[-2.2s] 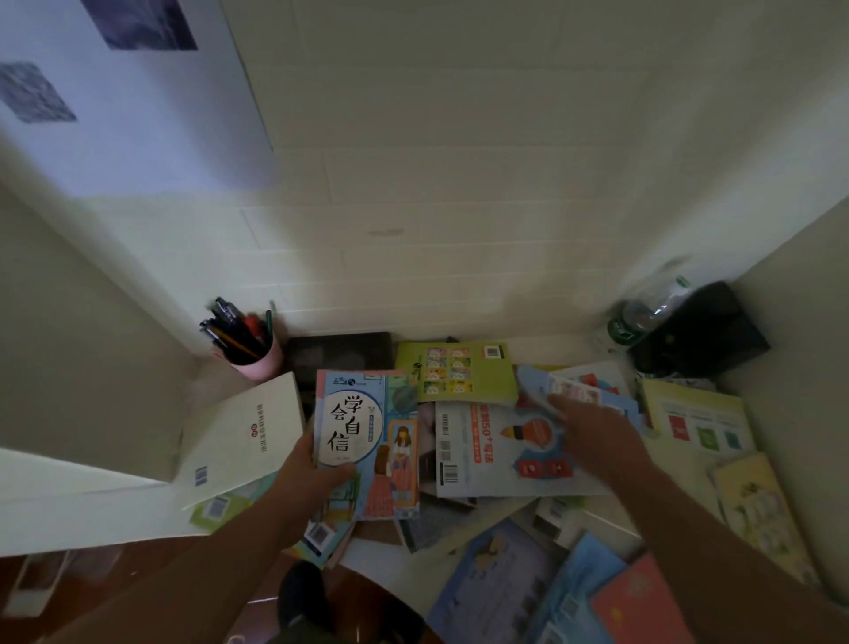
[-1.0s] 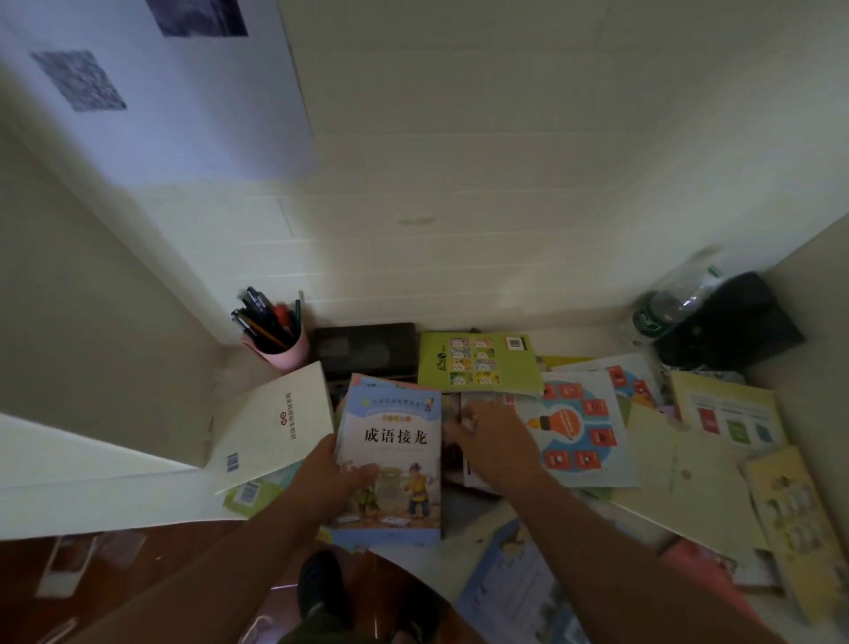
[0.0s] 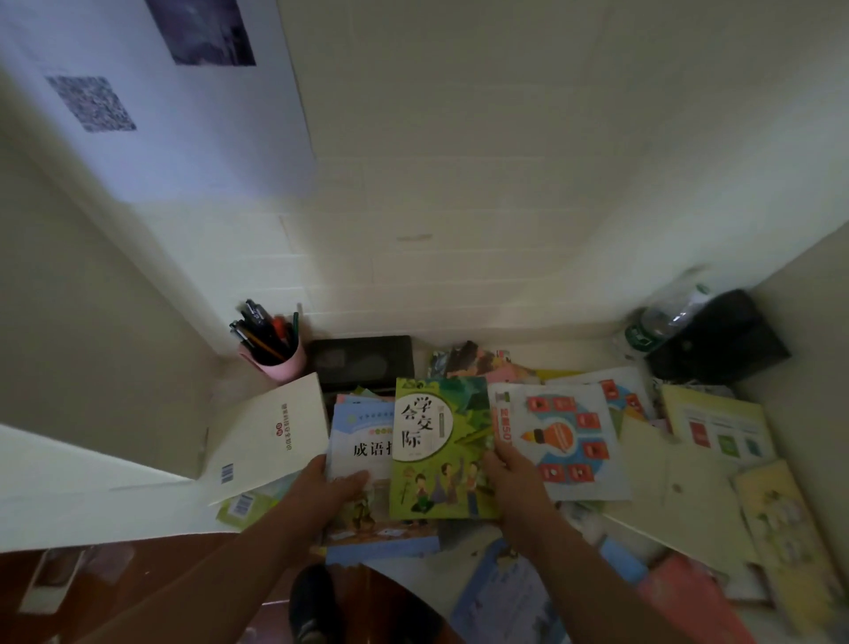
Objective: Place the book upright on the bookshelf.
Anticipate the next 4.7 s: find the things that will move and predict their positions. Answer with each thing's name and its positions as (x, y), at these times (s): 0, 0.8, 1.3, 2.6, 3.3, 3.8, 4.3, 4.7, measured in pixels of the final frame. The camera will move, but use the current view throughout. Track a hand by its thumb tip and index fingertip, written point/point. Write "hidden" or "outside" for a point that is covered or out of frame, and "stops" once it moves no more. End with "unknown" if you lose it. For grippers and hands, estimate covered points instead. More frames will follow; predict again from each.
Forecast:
green children's book (学会交际): (443, 447) (419, 474) (473, 451) (600, 464) (519, 458) (475, 465) (442, 406) (435, 426)
light blue children's book (学会自信): (340, 432) (349, 461) (329, 449) (552, 432) (468, 441) (427, 424) hidden hidden
blue idiom book (成语接龙): (365, 478) (404, 563) (417, 469) (466, 463) hidden hidden hidden (443, 343)
pink idiom story book (成语故事): hidden hidden hidden (401, 441) (432, 453) (412, 422) (425, 363) (442, 353)
left hand: (368, 476)/(359, 467) (368, 476)/(363, 472) (311, 428)/(311, 424) (371, 428)/(378, 419) (434, 459)/(423, 433) (460, 471)/(424, 442) (424, 446)/(413, 394) (429, 445)/(393, 395)
right hand: (479, 445)/(484, 439) (445, 476)/(453, 473) (486, 458)/(493, 444) (606, 483)/(604, 470) (534, 478)/(542, 461) (487, 475)/(497, 452) (452, 424)/(473, 388) (435, 444)/(448, 416)

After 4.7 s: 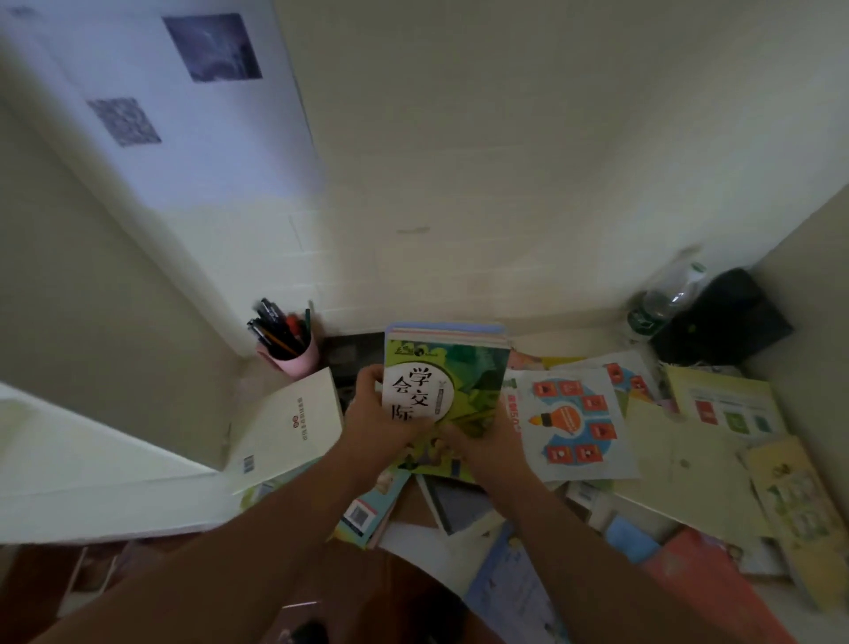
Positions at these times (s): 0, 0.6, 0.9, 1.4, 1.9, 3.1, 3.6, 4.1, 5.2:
green children's book (学会交际): (440, 405) (147, 433) hidden hidden hidden hidden hidden hidden hidden
blue idiom book (成语接龙): (444, 327) (90, 263) hidden hidden hidden hidden hidden hidden hidden
pink idiom story book (成语故事): (444, 336) outside hidden hidden hidden hidden hidden hidden hidden
left hand: (434, 423)/(399, 378) (7, 550)/outside unknown
right hand: (441, 423)/(452, 396) outside/(221, 369) unknown

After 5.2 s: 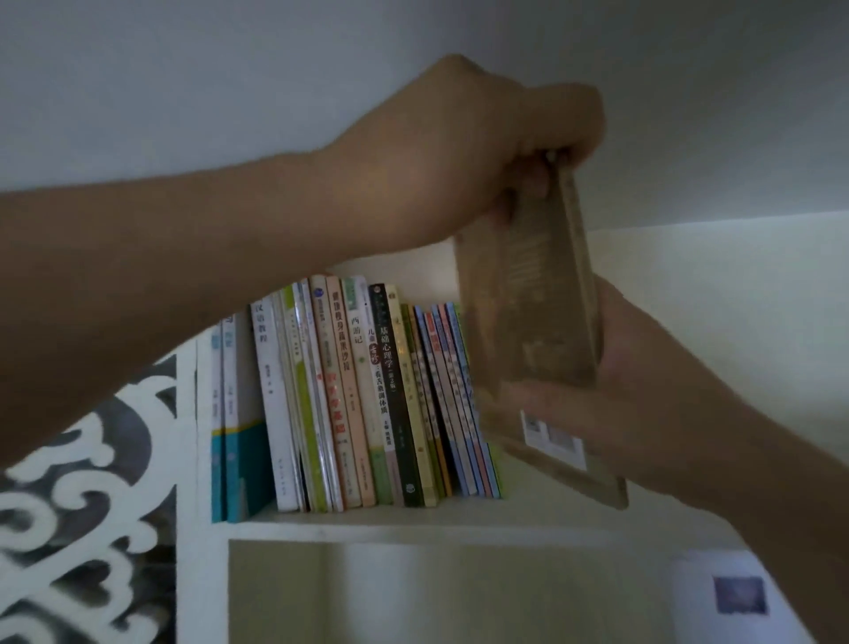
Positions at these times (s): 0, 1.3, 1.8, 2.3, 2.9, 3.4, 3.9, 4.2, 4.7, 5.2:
thin brown book: (537, 332) (495, 393) (477, 403) (477, 403) (477, 403) (477, 403) hidden hidden hidden hidden
thin white book with red title: (439, 401) (443, 403) (437, 392) (495, 295) (478, 402) (473, 407) hidden hidden hidden hidden
left hand: (523, 162)/(554, 167) (445, 329)/(424, 310) (414, 301)/(438, 309) (470, 172)/(476, 164) (483, 338)/(472, 321) unknown
right hand: (509, 376)/(501, 306) (449, 445)/(464, 370) (449, 454)/(469, 377) (648, 255)/(558, 282) (463, 440)/(453, 372) (460, 446)/(483, 447) outside outside outside outside

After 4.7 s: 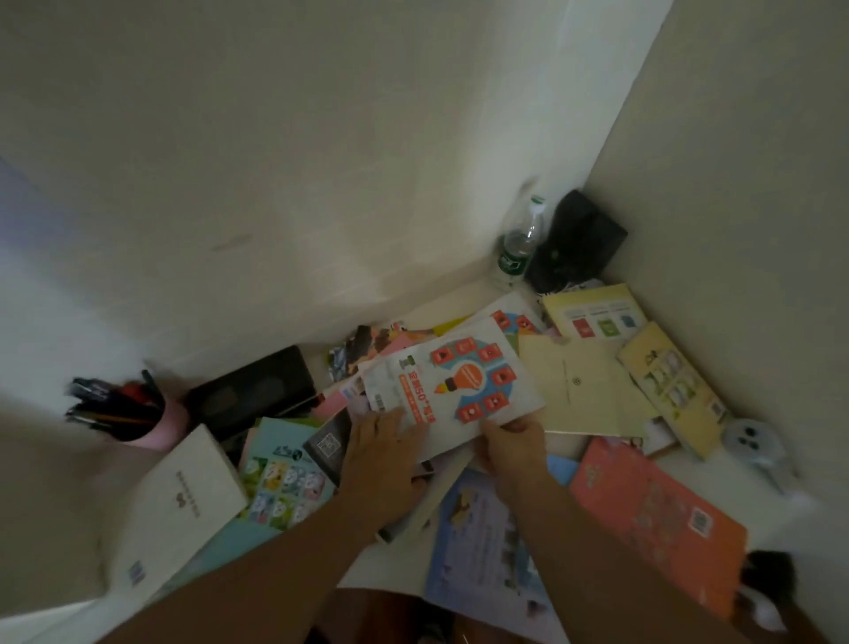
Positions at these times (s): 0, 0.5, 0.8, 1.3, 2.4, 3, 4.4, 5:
red magazine with microphone cover and white back: (451, 388) (404, 353) (381, 366) (353, 388) hidden hidden hidden hidden
left hand: (426, 480)/(419, 430) (364, 382)/(375, 370) (336, 394)/(349, 379) (302, 428)/(313, 411) unknown
right hand: (477, 421)/(486, 425) (443, 375)/(474, 352) (421, 399)/(414, 385) (389, 419)/(391, 393) unknown

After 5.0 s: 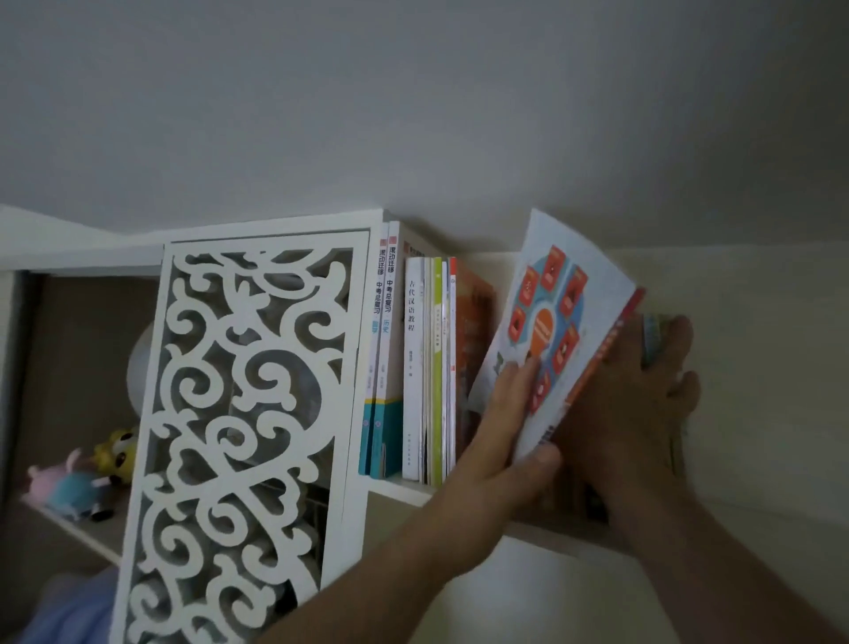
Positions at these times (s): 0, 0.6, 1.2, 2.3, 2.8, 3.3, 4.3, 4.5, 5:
red magazine with microphone cover and white back: (554, 339) (511, 373) (473, 384) (461, 398) stops
bunch of assorted upright books: (590, 485) (565, 394) (518, 389) (499, 376) stops
left hand: (585, 423)/(549, 349) (509, 354)/(551, 377) (461, 377)/(499, 381) (613, 639)/(592, 531) unknown
right hand: (536, 363)/(594, 297) (514, 391)/(570, 300) (459, 384)/(525, 303) (646, 582)/(635, 517) unknown

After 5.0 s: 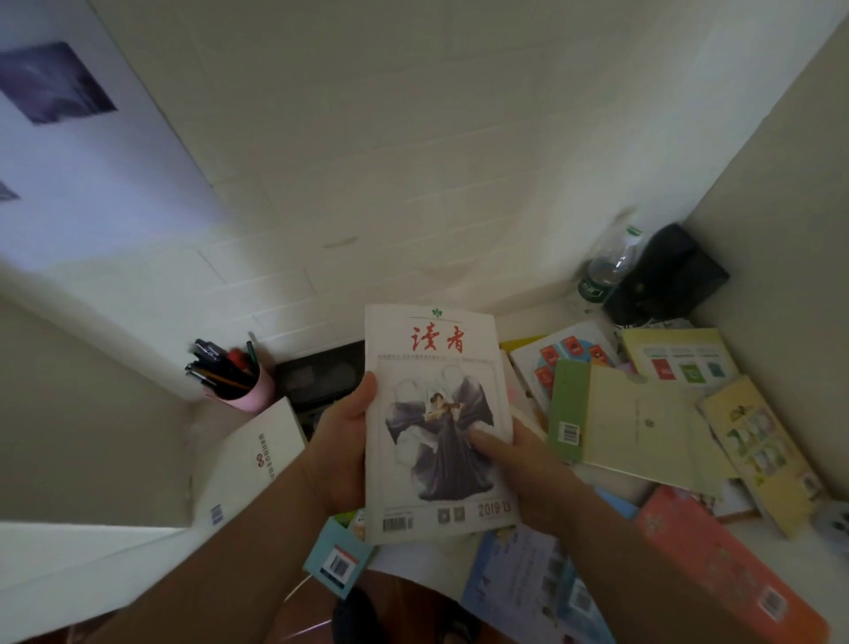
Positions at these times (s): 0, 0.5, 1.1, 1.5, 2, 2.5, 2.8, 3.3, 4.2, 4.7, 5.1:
white Reader (读者) magazine: (438, 422) (384, 411) outside hidden hidden hidden hidden hidden hidden hidden hidden
left hand: (370, 374)/(428, 385) (365, 427)/(362, 402) outside unknown
right hand: (466, 431)/(462, 419) (410, 427)/(411, 407) outside unknown

